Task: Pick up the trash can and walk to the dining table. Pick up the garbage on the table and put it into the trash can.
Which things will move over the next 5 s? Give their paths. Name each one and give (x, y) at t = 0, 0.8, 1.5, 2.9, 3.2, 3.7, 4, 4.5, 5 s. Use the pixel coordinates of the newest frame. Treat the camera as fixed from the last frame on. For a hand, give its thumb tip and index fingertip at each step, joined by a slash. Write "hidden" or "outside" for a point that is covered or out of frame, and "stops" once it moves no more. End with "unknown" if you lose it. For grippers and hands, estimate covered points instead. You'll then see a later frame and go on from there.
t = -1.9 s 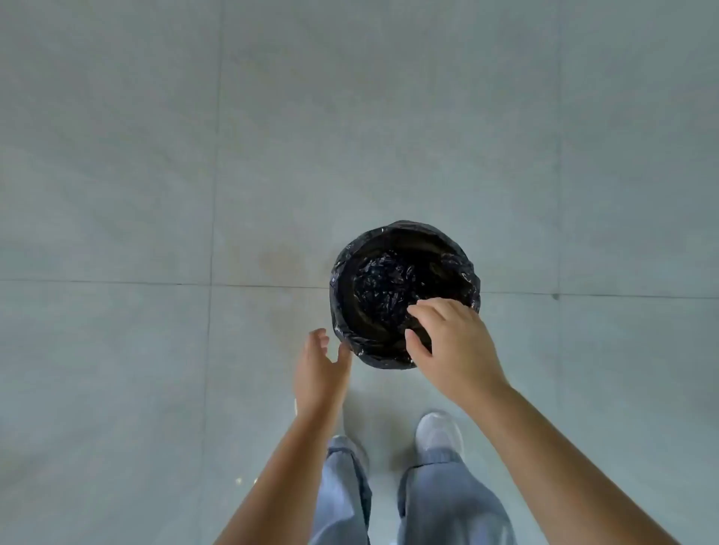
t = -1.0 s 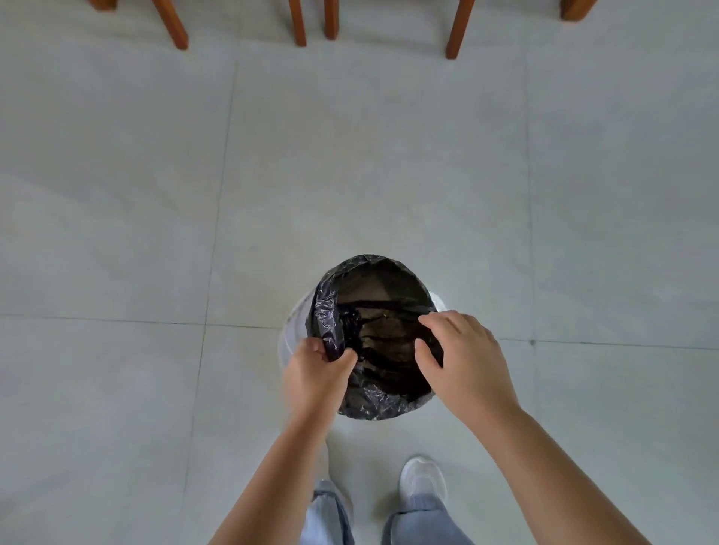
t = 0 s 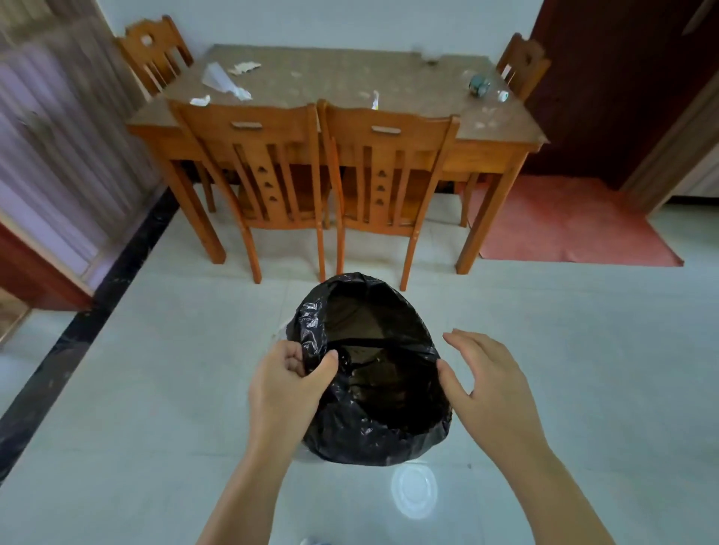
trash can with black liner: (368, 369) (340, 193) outside (330, 11) (329, 15) (330, 18) (337, 26) (337, 18) (334, 18)
white and yellow wrapper: (375, 100) (375, 100) (375, 100) (375, 100) (375, 100) (388, 59) (382, 20) (354, 27) (331, 42)
left hand: (331, 351)/(306, 366) (309, 174)/(290, 193) outside/(296, 4) (321, 22)/(317, 21) (319, 26)/(317, 24) (318, 19)/(313, 22) (324, 20)/(317, 25) (321, 12)/(313, 14) (318, 10)/(312, 14)
right hand: (441, 362)/(442, 335) (436, 193)/(439, 175) (410, 62)/(410, 49) (371, 107)/(376, 109) (377, 105)/(377, 108) (385, 51)/(385, 47) (379, 10)/(376, 0) (355, 13)/(351, 6) (347, 18)/(345, 17)

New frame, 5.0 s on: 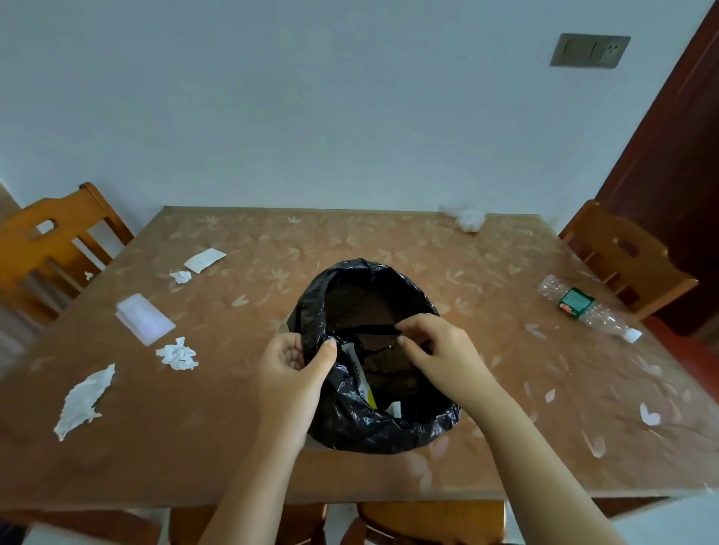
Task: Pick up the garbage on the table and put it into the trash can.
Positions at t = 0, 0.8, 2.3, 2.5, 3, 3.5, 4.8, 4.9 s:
trash can with black liner: (372, 356) (498, 446) outside outside outside outside (583, 171) (578, 173)
white and yellow wrapper: (361, 379) (471, 463) outside outside outside outside (594, 177) (590, 178)
left hand: (331, 340)/(315, 350) (455, 423)/(434, 432) outside outside outside outside (584, 171)/(595, 175) (579, 174)/(590, 178)
right hand: (399, 336)/(393, 326) (625, 522)/(625, 503) outside outside outside outside (522, 191)/(512, 187) (511, 194)/(500, 190)

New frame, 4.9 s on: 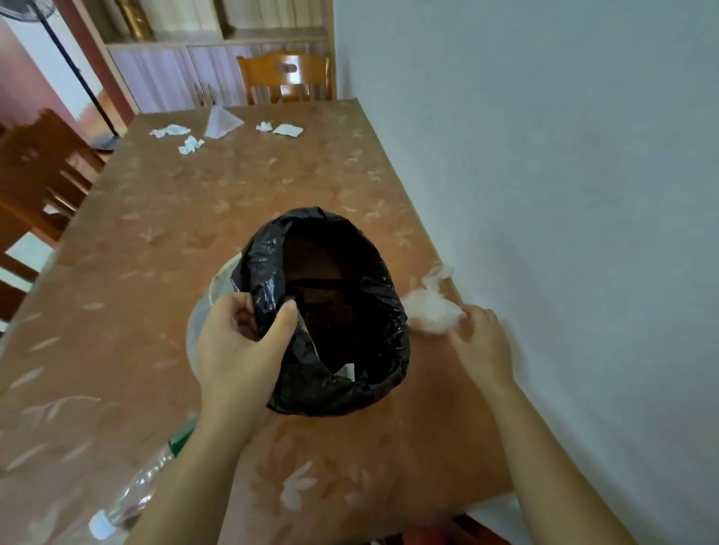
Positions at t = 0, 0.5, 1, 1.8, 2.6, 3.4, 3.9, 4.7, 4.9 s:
trash can with black liner: (316, 311) (317, 300) (289, 347) (229, 406) outside outside outside outside outside
white and yellow wrapper: (344, 371) (310, 321) (276, 374) hidden hidden hidden hidden hidden hidden
crumpled clear plastic bag: (430, 308) (428, 312) (440, 322) (280, 385) outside outside outside outside outside
plastic bottle with green label: (154, 472) (154, 472) (154, 472) (154, 472) (154, 472) (179, 452) (177, 446) (190, 421) (122, 415)
left hand: (289, 299)/(268, 316) (287, 291)/(270, 310) (249, 329)/(224, 352) (162, 384)/(128, 421) outside outside outside outside outside
right hand: (451, 326)/(459, 307) (447, 310)/(443, 305) (453, 289)/(448, 282) (259, 338)/(243, 319) (142, 490)/(141, 467) (187, 460)/(182, 424) (180, 460)/(172, 414) (191, 439)/(207, 389) (129, 439)/(143, 374)

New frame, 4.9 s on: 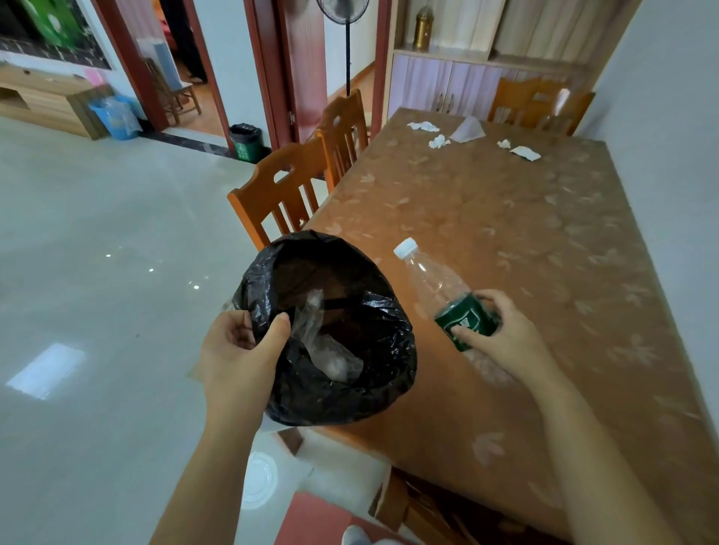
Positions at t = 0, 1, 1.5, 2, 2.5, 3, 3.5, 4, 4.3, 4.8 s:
trash can with black liner: (325, 328) (286, 331) (85, 398) outside outside (56, 162) (130, 100) (229, 79) (273, 61) (324, 45)
crumpled clear plastic bag: (327, 351) (301, 371) (122, 422) outside outside (63, 176) (129, 110) (227, 86) (270, 68) (319, 50)
plastic bottle with green label: (458, 312) (303, 330) (109, 384) outside outside (64, 160) (132, 96) (232, 75) (276, 58) (325, 41)
left hand: (284, 314)/(264, 329) (228, 329)/(215, 343) outside outside outside (24, 155)/(8, 165) (114, 95)/(101, 100) (219, 71)/(209, 76) (262, 51)/(256, 62) (319, 38)/(315, 45)
right hand: (451, 331)/(467, 293) (372, 293)/(368, 276) (226, 323)/(222, 309) outside/(5, 345) (53, 260)/(63, 253) (141, 174)/(151, 172) (176, 109)/(184, 107) (261, 92)/(268, 93) (300, 72)/(306, 73) (344, 57)/(349, 57)

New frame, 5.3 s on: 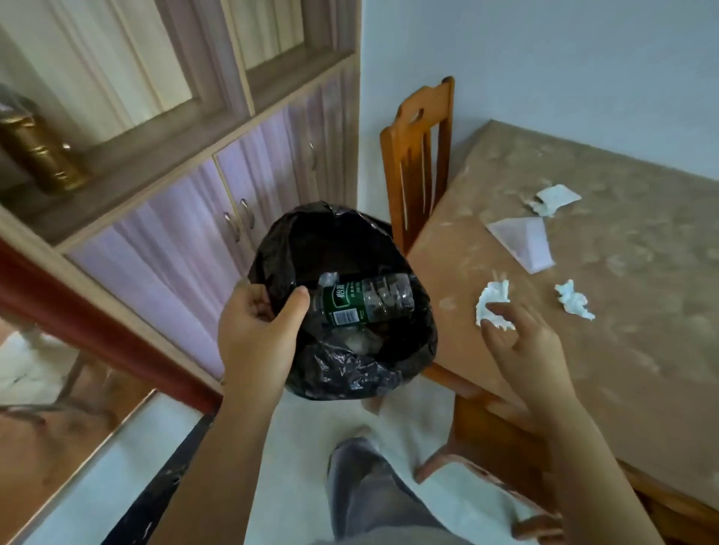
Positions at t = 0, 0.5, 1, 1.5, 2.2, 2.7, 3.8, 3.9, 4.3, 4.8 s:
trash can with black liner: (343, 300) (423, 195) (443, 181) (448, 187) (425, 172) (436, 154) (521, 136) (519, 136) (503, 140) (473, 145)
crumpled clear plastic bag: (356, 340) (429, 227) (442, 208) (446, 215) (426, 199) (427, 176) (517, 159) (514, 160) (496, 162) (462, 167)
plastic bottle with green label: (359, 300) (437, 200) (455, 186) (458, 191) (441, 172) (447, 157) (531, 140) (529, 141) (512, 143) (482, 149)
long white tissue: (493, 305) (493, 305) (489, 307) (522, 258) (415, 169) hidden hidden hidden hidden hidden
crumpled white tissue: (574, 300) (574, 300) (574, 300) (574, 300) (574, 300) (574, 300) (564, 296) (562, 296) (573, 275) (544, 157)
left hand: (299, 287)/(281, 301) (398, 177)/(385, 184) (419, 162)/(410, 167) (424, 163)/(416, 166) (400, 150)/(390, 155) (421, 129)/(412, 137) (497, 115)/(490, 117) (495, 115)/(486, 117) (481, 120)/(476, 119) (454, 124)/(446, 123)
right hand: (486, 325)/(484, 309) (506, 302)/(515, 293) (499, 322)/(497, 313) (543, 261)/(539, 257) (447, 175)/(446, 158) (520, 253)/(521, 238) (555, 293)/(564, 290) (556, 294)/(561, 291) (575, 271)/(576, 270) (547, 155)/(551, 152)

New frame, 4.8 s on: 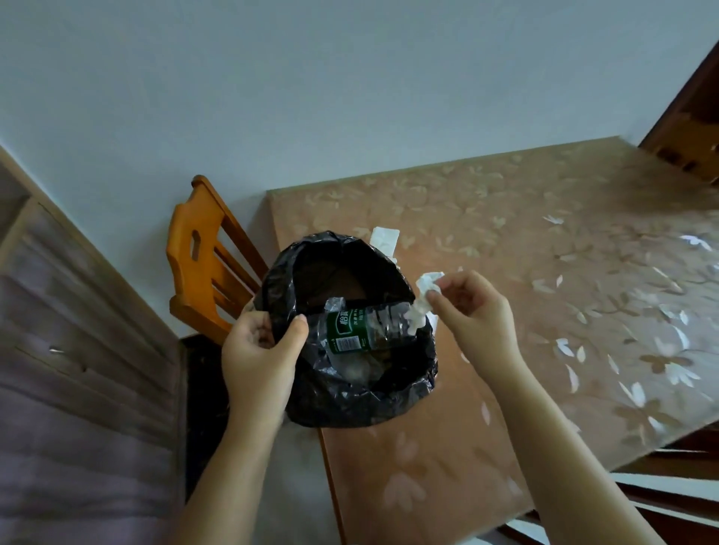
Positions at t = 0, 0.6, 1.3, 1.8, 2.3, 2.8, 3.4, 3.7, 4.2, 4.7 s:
trash can with black liner: (345, 329) (219, 408) (226, 287) (252, 190) (269, 168) (307, 178) (300, 171) (285, 162) (276, 171) (267, 157)
crumpled clear plastic bag: (355, 366) (226, 447) (225, 319) (246, 215) (261, 188) (299, 198) (293, 190) (280, 180) (273, 189) (263, 176)
plastic bottle with green label: (359, 328) (232, 396) (236, 283) (262, 189) (277, 171) (314, 182) (308, 173) (294, 163) (283, 172) (266, 158)
translucent plastic packet: (433, 321) (433, 321) (433, 321) (433, 321) (433, 321) (400, 324) (405, 278) (395, 219) (337, 152) (298, 179)
left hand: (301, 314)/(292, 322) (160, 403)/(147, 422) (181, 281)/(183, 287) (217, 177)/(219, 180) (257, 158)/(254, 161) (290, 163)/(286, 163) (281, 155)/(278, 156) (265, 146)/(262, 149) (257, 155)/(248, 157) (250, 145)/(244, 146)
right hand: (427, 293)/(434, 294) (277, 347)/(272, 328) (324, 278)/(322, 266) (362, 241)/(358, 228) (373, 289)/(386, 276) (397, 318)/(410, 291) (395, 264)/(416, 255) (384, 194)/(405, 182) (321, 122)/(349, 118) (286, 146)/(299, 135)

